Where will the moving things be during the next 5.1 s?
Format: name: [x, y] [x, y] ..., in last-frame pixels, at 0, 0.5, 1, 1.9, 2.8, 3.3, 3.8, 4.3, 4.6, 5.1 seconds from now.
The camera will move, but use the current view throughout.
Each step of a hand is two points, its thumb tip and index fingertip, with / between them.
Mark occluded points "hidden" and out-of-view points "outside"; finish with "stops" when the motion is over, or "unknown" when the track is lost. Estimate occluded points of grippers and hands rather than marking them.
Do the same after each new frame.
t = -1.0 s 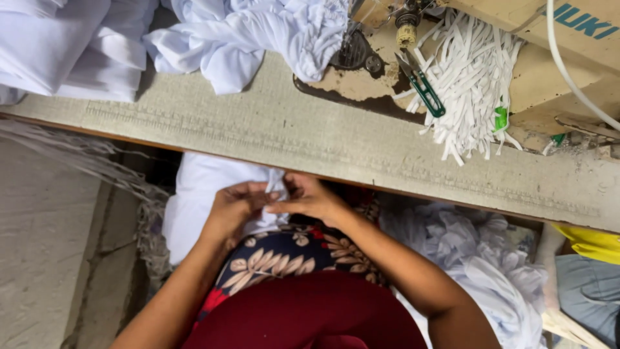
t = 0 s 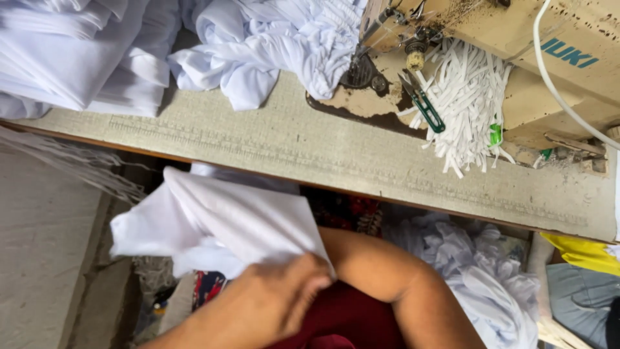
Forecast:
white fabric piece: [228, 223] [243, 217] [277, 225] [350, 159] [344, 143] stops
thin white elastic strip: hidden hidden hidden hidden hidden [388, 134] [352, 146] [305, 109] [335, 135] [333, 170]
left hand: [320, 285]/[319, 279] [178, 222]/[205, 175] [228, 221]/[261, 174] [347, 89]/[345, 90] [335, 69]/[341, 61] [362, 138]/[373, 152] [335, 149]/[356, 145] [198, 89]/[192, 81] [247, 87]/[253, 87] [345, 136]/[356, 110]
right hand: [273, 243]/[253, 221] [312, 225]/[299, 213] [338, 239]/[327, 235] [370, 92]/[372, 99] [419, 74]/[422, 69] [401, 136]/[393, 128] [369, 148]/[364, 140] [412, 146]/[413, 136] [438, 122]/[433, 120] [340, 147]/[348, 138]

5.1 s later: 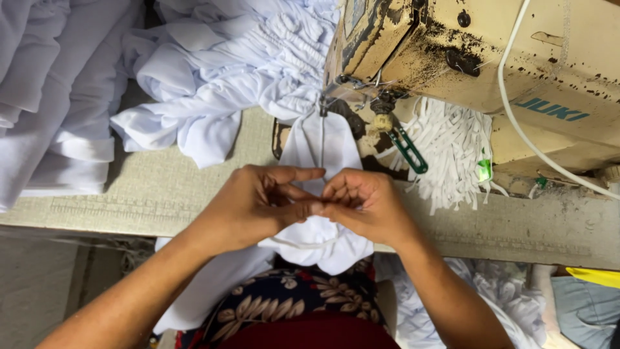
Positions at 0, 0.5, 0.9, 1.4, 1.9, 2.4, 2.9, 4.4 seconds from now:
white fabric piece: [320, 189] [320, 189] [320, 189] [319, 196] [314, 194] [320, 200] [322, 199] [280, 204]
thin white elastic strip: [305, 245] [321, 203] [323, 190] [321, 171] [321, 159] hidden hidden hidden
left hand: [315, 212]/[327, 176] [321, 136]/[324, 130] [322, 134]/[317, 132] [307, 136]/[317, 135] [306, 117]/[314, 121] [352, 151]/[346, 105] [351, 154]/[345, 107] [300, 194]/[306, 162]
right hand: [315, 212]/[322, 204] [331, 140]/[328, 132] [331, 140]/[331, 133] [346, 141]/[332, 147] [344, 126]/[329, 124] [526, 155]/[525, 156] [519, 163]/[513, 169] [333, 181]/[356, 139]

